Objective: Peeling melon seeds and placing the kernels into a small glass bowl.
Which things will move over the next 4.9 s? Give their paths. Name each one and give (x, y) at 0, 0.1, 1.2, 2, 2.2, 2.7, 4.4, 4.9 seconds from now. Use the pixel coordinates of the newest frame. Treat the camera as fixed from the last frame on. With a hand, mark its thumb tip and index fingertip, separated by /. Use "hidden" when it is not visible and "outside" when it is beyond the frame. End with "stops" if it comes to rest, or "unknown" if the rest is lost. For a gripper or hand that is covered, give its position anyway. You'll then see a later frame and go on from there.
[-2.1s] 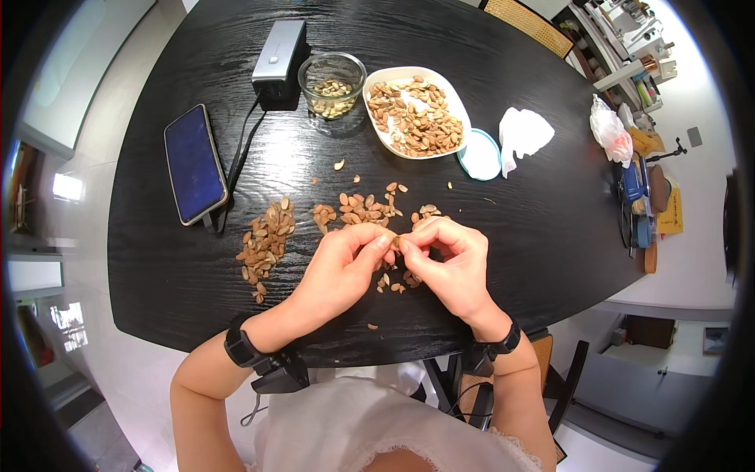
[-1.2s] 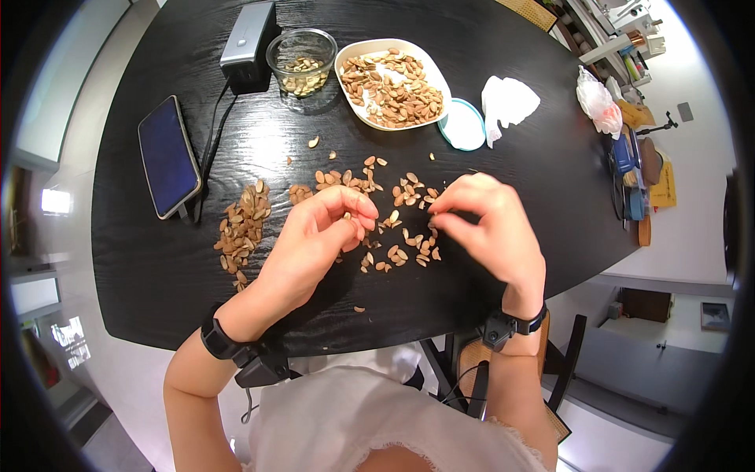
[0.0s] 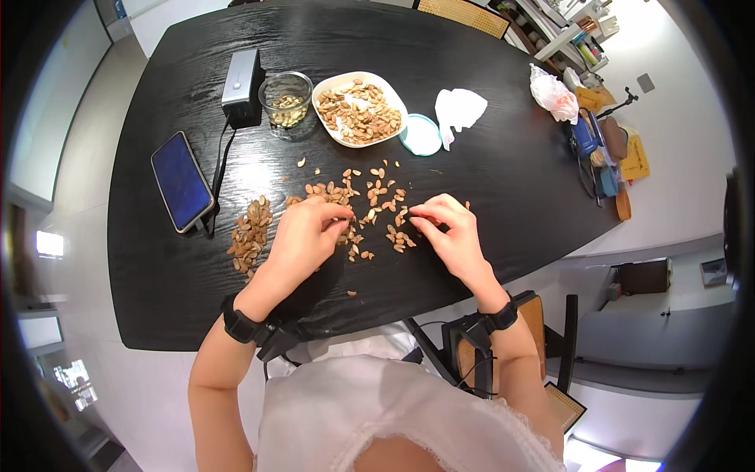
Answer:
brown melon seed: hidden hidden (400, 223) (379, 231) (373, 227) (354, 222) hidden hidden
left hand: (342, 221)/(346, 212) (344, 221)/(347, 212) (362, 232)/(363, 229) (370, 226)/(367, 228) (366, 225)/(363, 225) (349, 220)/(346, 221) (263, 168)/(272, 171) (328, 206)/(341, 223)
right hand: (420, 219)/(416, 207) (414, 222)/(411, 212) (405, 221)/(401, 218) (392, 232)/(390, 220) (385, 232)/(383, 220) (357, 230)/(357, 224) (357, 235)/(357, 227) (349, 222)/(347, 213)

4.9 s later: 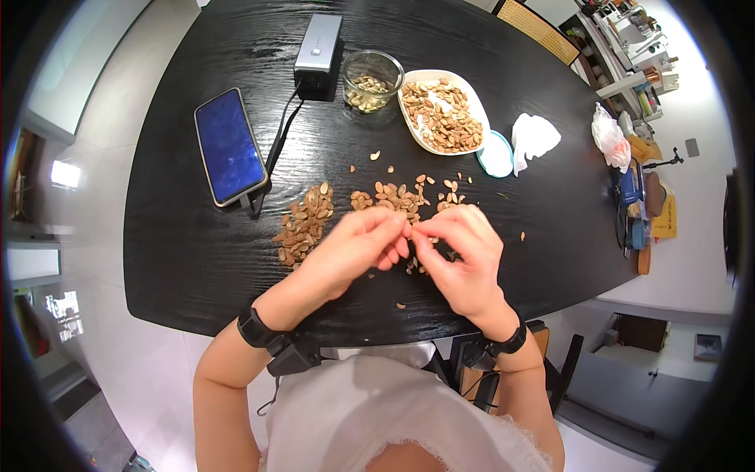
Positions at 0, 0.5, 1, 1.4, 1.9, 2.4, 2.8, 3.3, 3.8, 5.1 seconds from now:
left hand: (399, 211)/(408, 232) (344, 173)/(355, 163) (340, 167)/(353, 165) (382, 190)/(386, 206) (392, 199)/(395, 203) (390, 200)/(399, 196) (394, 206)/(401, 195) (394, 202)/(402, 206) (396, 202)/(404, 215) (397, 207)/(403, 209)
right hand: (419, 233)/(422, 225) (417, 234)/(408, 218) (393, 202)/(393, 192) (402, 208)/(408, 193) (407, 210)/(402, 190) (408, 211)/(403, 196) (412, 208)/(415, 195) (413, 211)/(415, 197) (411, 216)/(407, 202) (413, 220)/(407, 203)

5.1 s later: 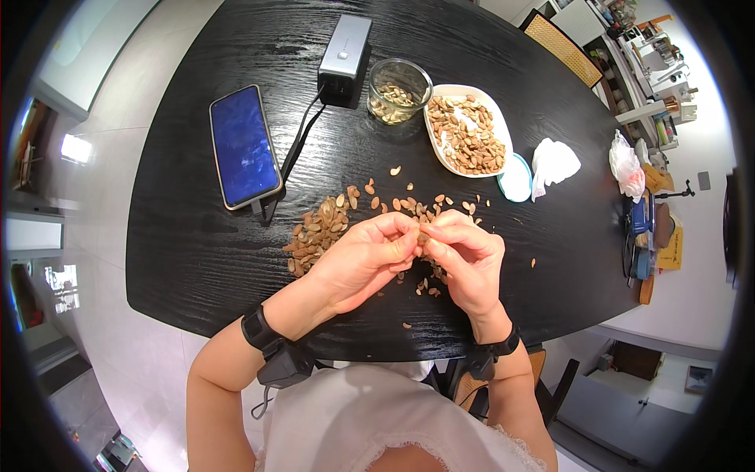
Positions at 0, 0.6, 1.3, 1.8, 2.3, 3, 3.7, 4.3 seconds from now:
left hand: (414, 231)/(420, 232) (413, 228)/(420, 230) (417, 227)/(424, 239) (419, 228)/(417, 240) (421, 237)/(416, 250) (412, 224)/(409, 242) stops

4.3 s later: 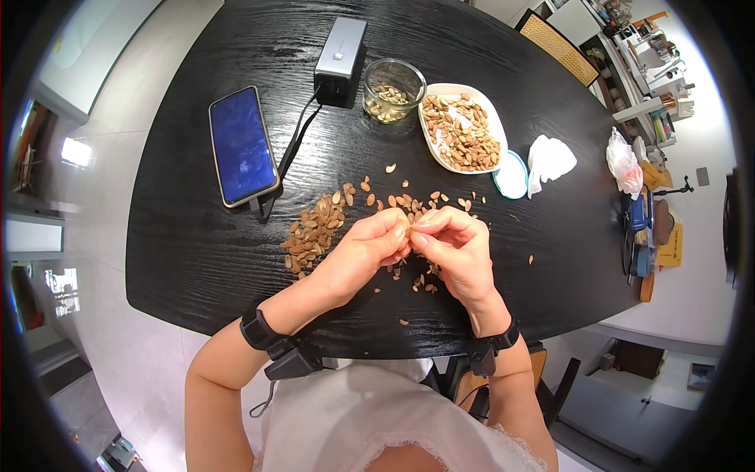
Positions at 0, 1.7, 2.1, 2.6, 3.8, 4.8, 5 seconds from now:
right hand: (416, 237)/(416, 229) (425, 228)/(420, 238) (426, 229)/(424, 234) (424, 228)/(417, 218) (420, 241)/(421, 226) (430, 227)/(429, 220) (424, 237)/(422, 229)

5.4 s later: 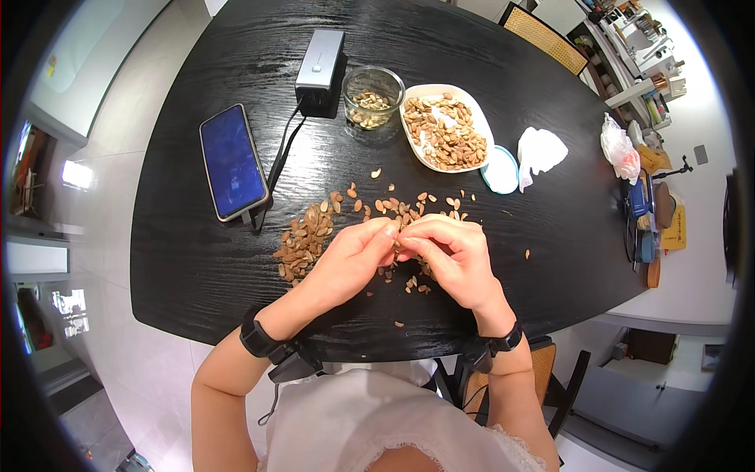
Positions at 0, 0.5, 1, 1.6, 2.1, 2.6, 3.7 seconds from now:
left hand: (396, 223)/(406, 247) (396, 219)/(408, 244) (395, 222)/(396, 248) (389, 216)/(388, 238) (390, 218)/(391, 239) (384, 209)/(384, 229) (393, 215)/(392, 239)
right hand: (411, 239)/(406, 235) (409, 236)/(403, 233) (407, 236)/(404, 233) (414, 227)/(414, 216) stops

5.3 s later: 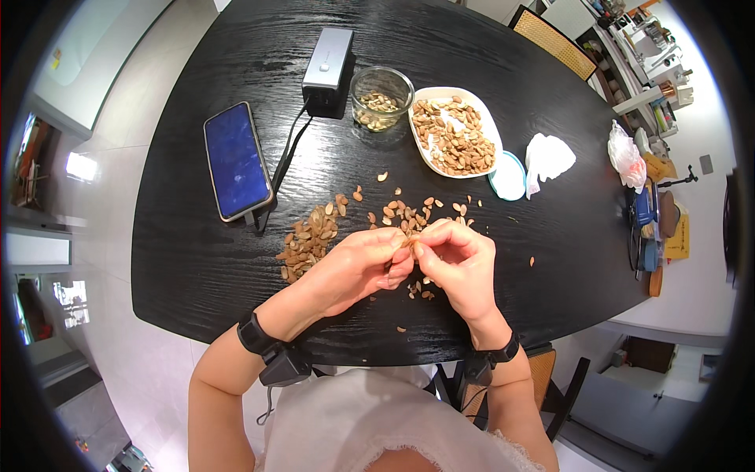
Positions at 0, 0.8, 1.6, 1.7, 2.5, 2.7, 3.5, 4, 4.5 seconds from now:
left hand: (404, 237)/(394, 256) (405, 231)/(401, 261) (400, 232)/(392, 257) (400, 234)/(390, 258) (402, 244)/(384, 265) (402, 240)/(386, 264) (322, 186)/(320, 175) (375, 203)/(376, 226) (353, 187)/(365, 187)
right hand: (416, 250)/(417, 239) (421, 244)/(414, 244) (420, 235)/(415, 225) (421, 237)/(413, 229) (414, 248)/(415, 251) (418, 245)/(417, 247) (388, 214)/(388, 202) (410, 220)/(408, 216) (401, 212)/(400, 202)

